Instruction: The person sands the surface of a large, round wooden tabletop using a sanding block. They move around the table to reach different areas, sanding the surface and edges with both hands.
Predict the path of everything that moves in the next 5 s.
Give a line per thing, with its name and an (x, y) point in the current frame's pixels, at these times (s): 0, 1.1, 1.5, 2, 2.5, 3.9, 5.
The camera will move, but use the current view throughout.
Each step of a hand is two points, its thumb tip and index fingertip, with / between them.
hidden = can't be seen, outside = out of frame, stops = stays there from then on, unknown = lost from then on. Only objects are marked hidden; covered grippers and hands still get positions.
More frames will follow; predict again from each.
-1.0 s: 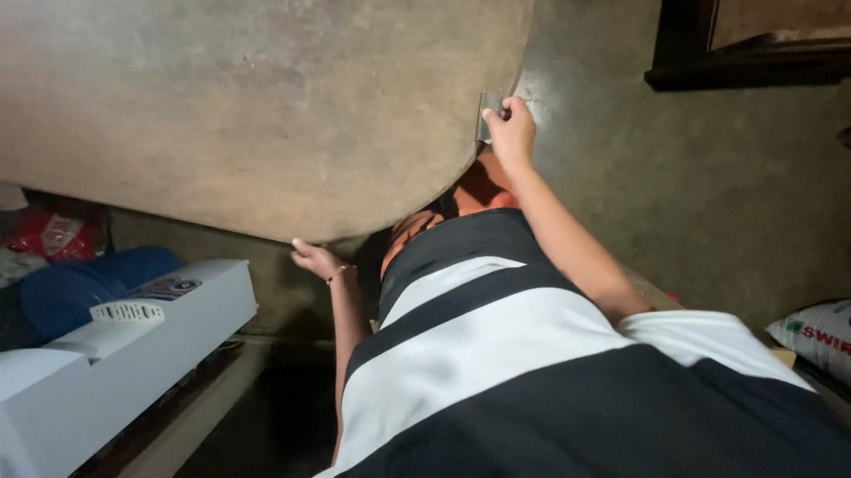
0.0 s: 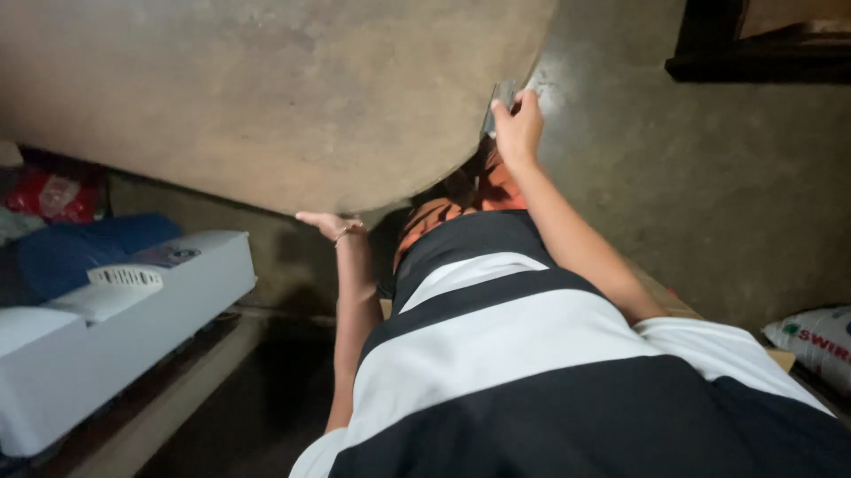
small gray sanding block: (500, 106) (512, 118) (502, 125) (517, 119) (512, 122) (444, 175) (425, 189)
left hand: (296, 218)/(329, 216) (391, 196)/(384, 215) (390, 197)/(384, 214) (391, 198)/(392, 205) (392, 194)/(383, 218) (389, 196)/(390, 200) (389, 197)/(391, 202)
right hand: (497, 104)/(513, 107) (519, 114)/(509, 124) (515, 120)/(499, 133) (525, 116)/(514, 123) (522, 115)/(512, 125) (472, 185)/(471, 196) (453, 194)/(456, 205)

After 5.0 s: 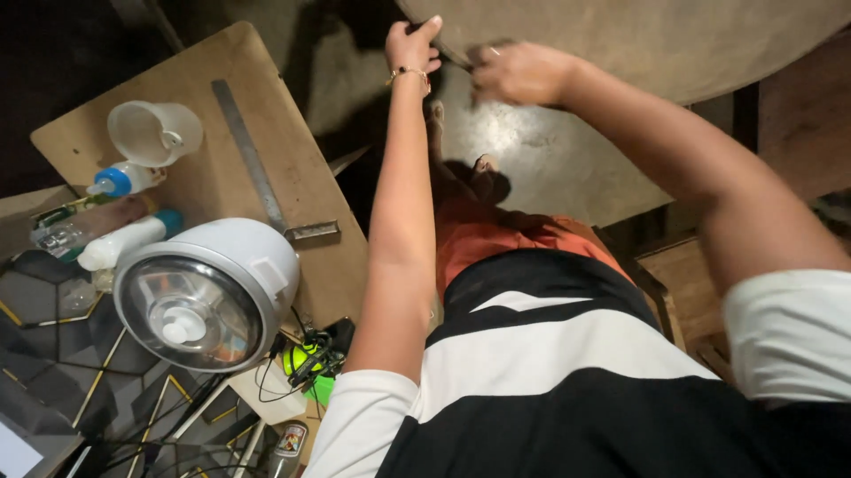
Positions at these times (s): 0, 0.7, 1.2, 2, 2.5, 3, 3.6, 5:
small gray sanding block: (479, 57) (461, 47) (462, 39) (459, 32) (448, 19) (662, 108) (680, 41) hidden
left hand: (437, 18)/(425, 27) (434, 18)/(424, 25) (434, 16)/(420, 37) (362, 151)/(364, 150) (389, 144)/(419, 168) (353, 69)/(369, 74) outside outside
right hand: (486, 95)/(476, 105) (471, 80)/(465, 87) (477, 80)/(463, 86) (474, 61)/(464, 68) (442, 65)/(449, 70) (662, 128)/(656, 112) (642, 54)/(682, 38) (831, 23)/(826, 28)

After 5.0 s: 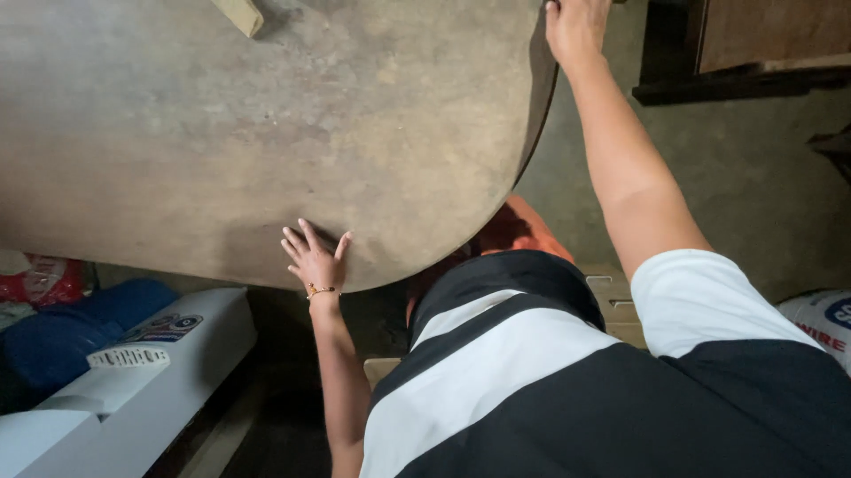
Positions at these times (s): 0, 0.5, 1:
small gray sanding block: hidden (502, 106) (434, 130)
right hand: outside/(557, 2) (511, 135)/(497, 109) (447, 158)/(429, 138)

